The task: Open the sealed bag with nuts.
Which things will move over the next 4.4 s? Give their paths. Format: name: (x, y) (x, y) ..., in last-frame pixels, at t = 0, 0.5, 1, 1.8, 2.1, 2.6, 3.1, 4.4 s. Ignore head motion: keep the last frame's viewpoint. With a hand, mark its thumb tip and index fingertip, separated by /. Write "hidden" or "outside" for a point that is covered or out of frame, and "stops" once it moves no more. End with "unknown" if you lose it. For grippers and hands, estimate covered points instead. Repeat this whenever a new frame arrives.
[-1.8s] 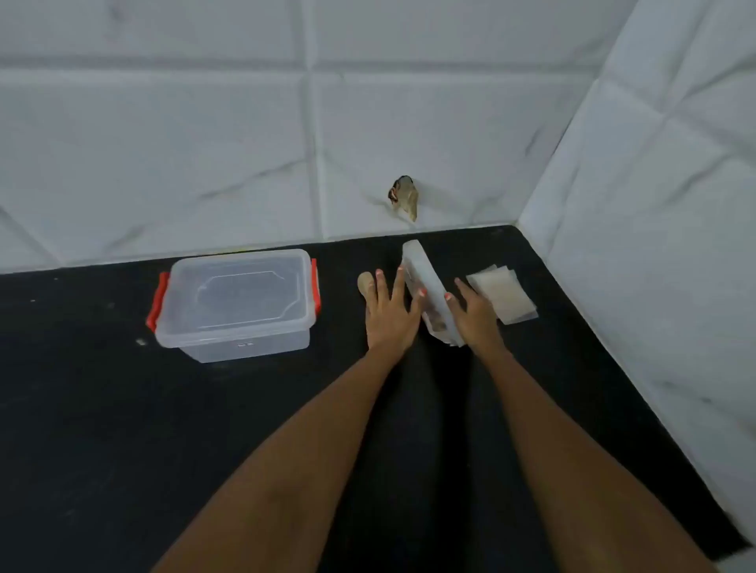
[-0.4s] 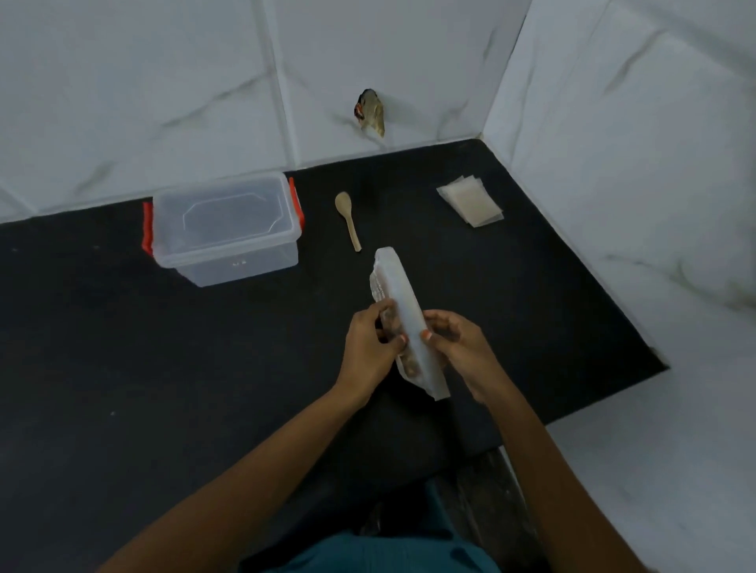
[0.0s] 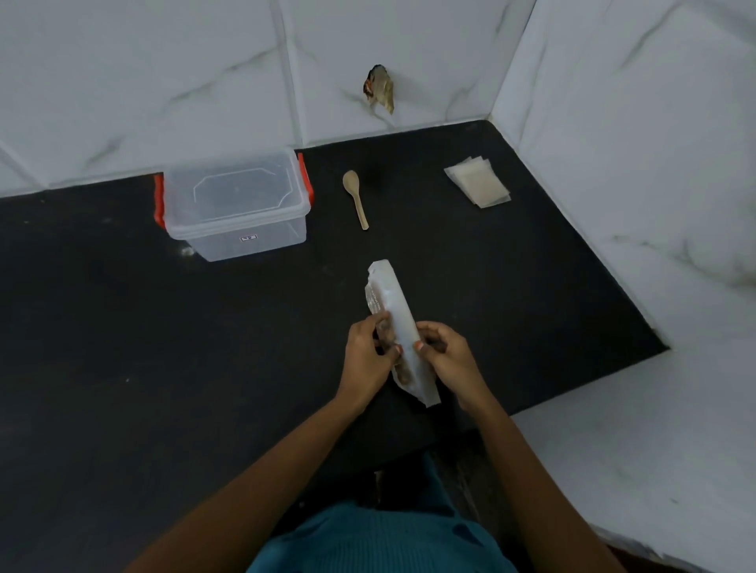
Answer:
clear zip bag of nuts with blue seal: (400, 332) (398, 331) (392, 327) (384, 326) (380, 326) (377, 323) (373, 324) (390, 323)
left hand: (399, 348)/(388, 310) (390, 329)/(385, 314) (384, 311)/(385, 311) (372, 304)/(372, 296) (365, 288)/(358, 284) (364, 290)/(365, 282) (360, 286)/(371, 288) (381, 299)/(381, 293)
right hand: (416, 340)/(411, 326) (417, 336)/(414, 329) (392, 329)/(401, 315) (380, 322)/(392, 306) (378, 320)/(382, 312) (370, 313)/(378, 304) (360, 301)/(367, 292) (399, 290)/(403, 292)

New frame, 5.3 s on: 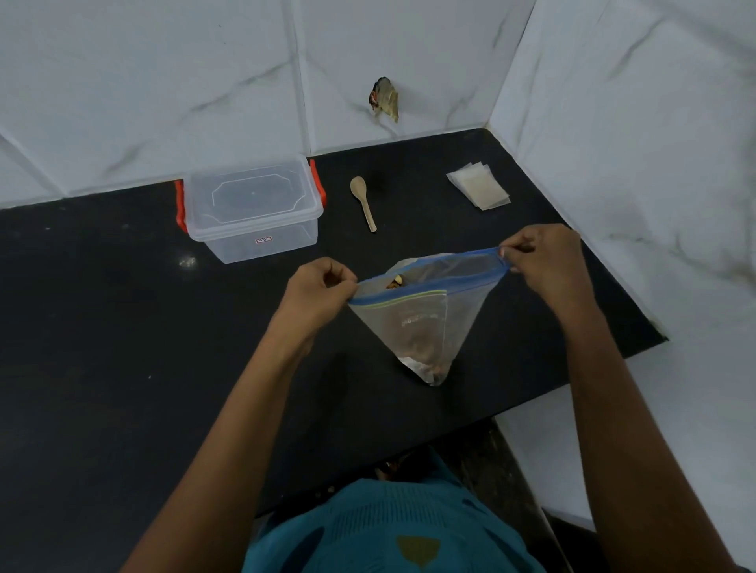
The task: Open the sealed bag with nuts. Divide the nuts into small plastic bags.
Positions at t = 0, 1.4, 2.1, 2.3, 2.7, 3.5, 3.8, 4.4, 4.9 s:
clear zip bag of nuts with blue seal: (426, 311) (430, 292) (428, 290) (430, 289) (425, 294) (424, 289) (426, 296) (426, 285) (429, 294)
left hand: (354, 283)/(356, 277) (378, 261)/(372, 264) (387, 259)/(380, 265) (391, 259)/(388, 273) (365, 257)/(370, 265) (381, 280)/(378, 263) (386, 295)/(386, 295) (371, 279)/(374, 261) (375, 276)/(367, 273)
right hand: (500, 252)/(499, 245) (483, 259)/(487, 248) (484, 279)/(485, 276) (488, 280)/(487, 271) (503, 293)/(505, 277) (485, 285)/(491, 269) (468, 297)/(468, 307) (485, 293)/(482, 275) (494, 285)/(497, 293)

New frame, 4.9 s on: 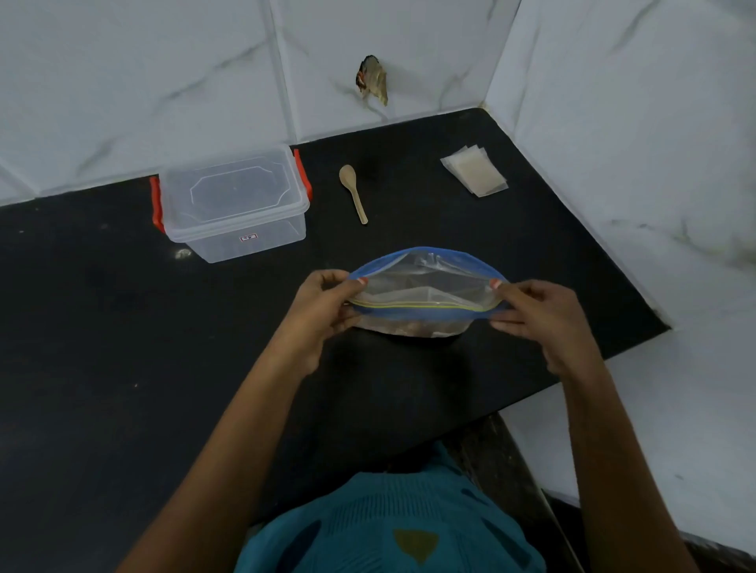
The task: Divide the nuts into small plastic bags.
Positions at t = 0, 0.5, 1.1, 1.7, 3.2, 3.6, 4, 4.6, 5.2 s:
clear zip bag of nuts with blue seal: (422, 294) (421, 302) (421, 300) (417, 304) (423, 311) (425, 315) (420, 316) (424, 310) (432, 318)
left hand: (364, 277)/(356, 273) (407, 257)/(410, 249) (413, 249)/(417, 262) (361, 271)/(336, 266) (359, 271)/(364, 265) (367, 281)/(369, 251) (492, 279)/(499, 262) (467, 247)/(477, 245) (408, 283)/(384, 247)
right hand: (490, 283)/(493, 291) (455, 266)/(455, 262) (469, 260)/(467, 249) (477, 289)/(492, 270) (498, 285)/(489, 277) (529, 253)/(523, 262) (497, 294)/(513, 281) (501, 312)/(505, 304) (505, 280)/(502, 273)

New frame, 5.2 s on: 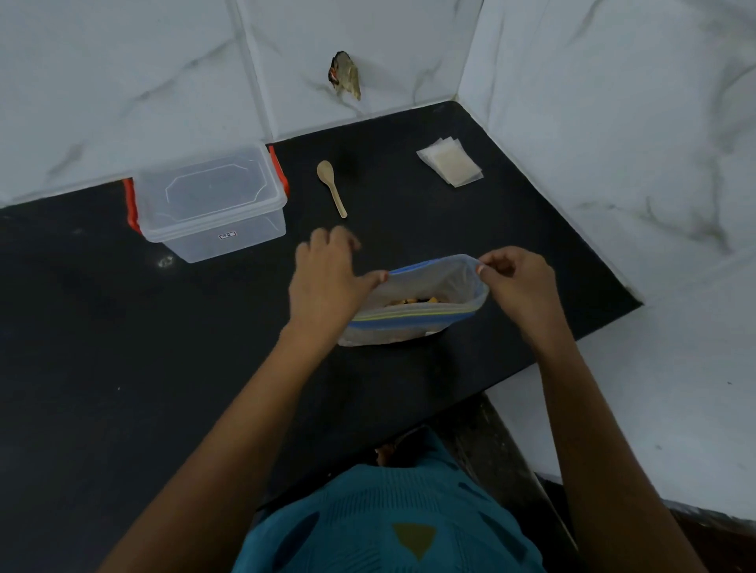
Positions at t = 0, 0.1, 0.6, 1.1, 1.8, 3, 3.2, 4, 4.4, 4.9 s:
left hand: (385, 269)/(359, 236) (362, 289)/(336, 257) (323, 265)/(322, 261) (341, 280)/(350, 260) (339, 267)/(352, 260) (334, 278)/(340, 276) (342, 288)/(347, 284) (353, 298)/(358, 270) (364, 292)/(356, 275) (359, 299)/(359, 286)
right hand: (479, 262)/(476, 255) (478, 263)/(477, 256) (486, 278)/(485, 274) (471, 287)/(468, 277) (480, 270)/(470, 258) (471, 286)/(466, 282) (474, 288)/(459, 285) (472, 294)/(469, 278) (466, 300)/(466, 287) (465, 300)/(461, 296)

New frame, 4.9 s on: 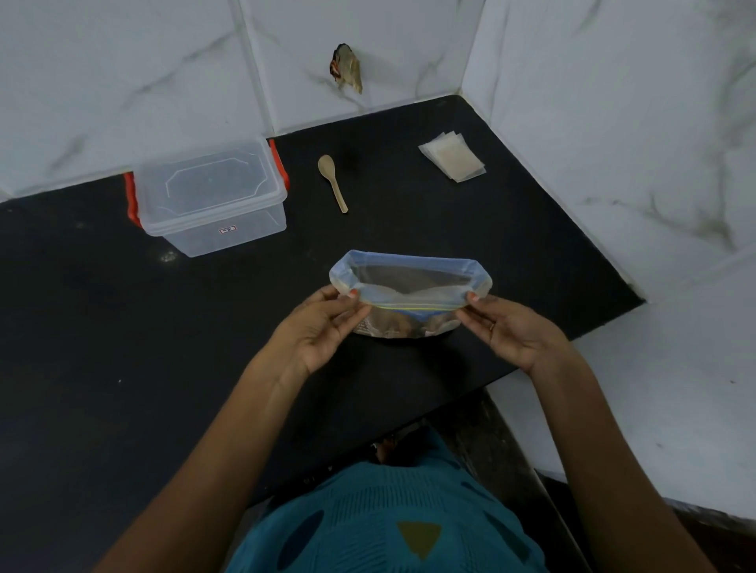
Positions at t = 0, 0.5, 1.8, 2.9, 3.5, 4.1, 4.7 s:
clear zip bag of nuts with blue seal: (409, 297) (409, 295) (403, 297) (409, 312) (409, 309) (411, 297) (407, 296)
left hand: (358, 294)/(358, 281) (341, 276)/(361, 271) (336, 270)/(334, 260) (359, 285)/(363, 269) (362, 272)/(369, 259) (352, 282)/(351, 271) (339, 271)/(346, 273)
right hand: (465, 296)/(461, 292) (467, 299)/(455, 287) (476, 290)/(477, 268) (468, 289)/(466, 275) (470, 286)/(460, 271) (472, 282)/(471, 265) (490, 292)/(470, 284)

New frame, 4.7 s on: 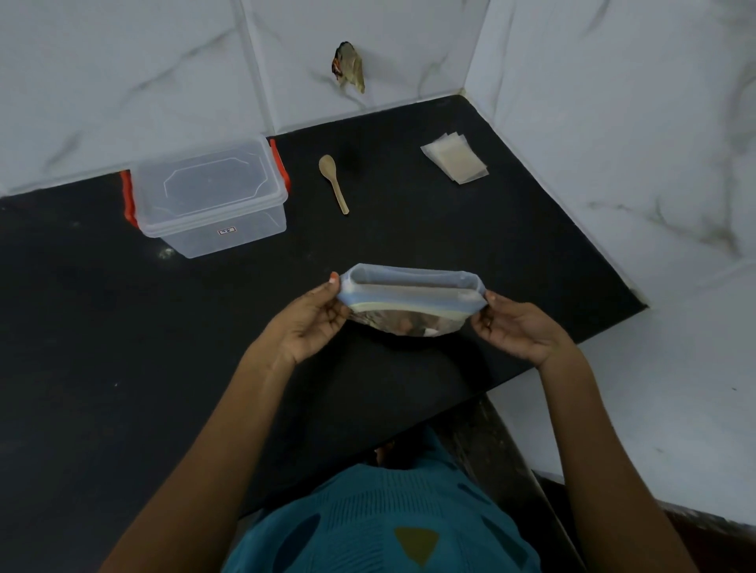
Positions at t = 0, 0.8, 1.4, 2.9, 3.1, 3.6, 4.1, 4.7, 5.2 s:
left hand: (341, 276)/(347, 278) (350, 311)/(359, 288) (350, 299)/(347, 287) (345, 297)/(326, 273) (339, 286)/(341, 278) (341, 291)/(344, 276) (355, 284)/(359, 273) (360, 274)/(370, 282) (346, 306)/(345, 314)
right hand: (496, 299)/(474, 290) (477, 305)/(471, 291) (462, 307)/(458, 308) (464, 296)/(468, 285) (471, 294)/(469, 285) (466, 298)/(468, 289) (470, 300)/(464, 284) (460, 283)/(466, 274) (470, 304)/(468, 290)

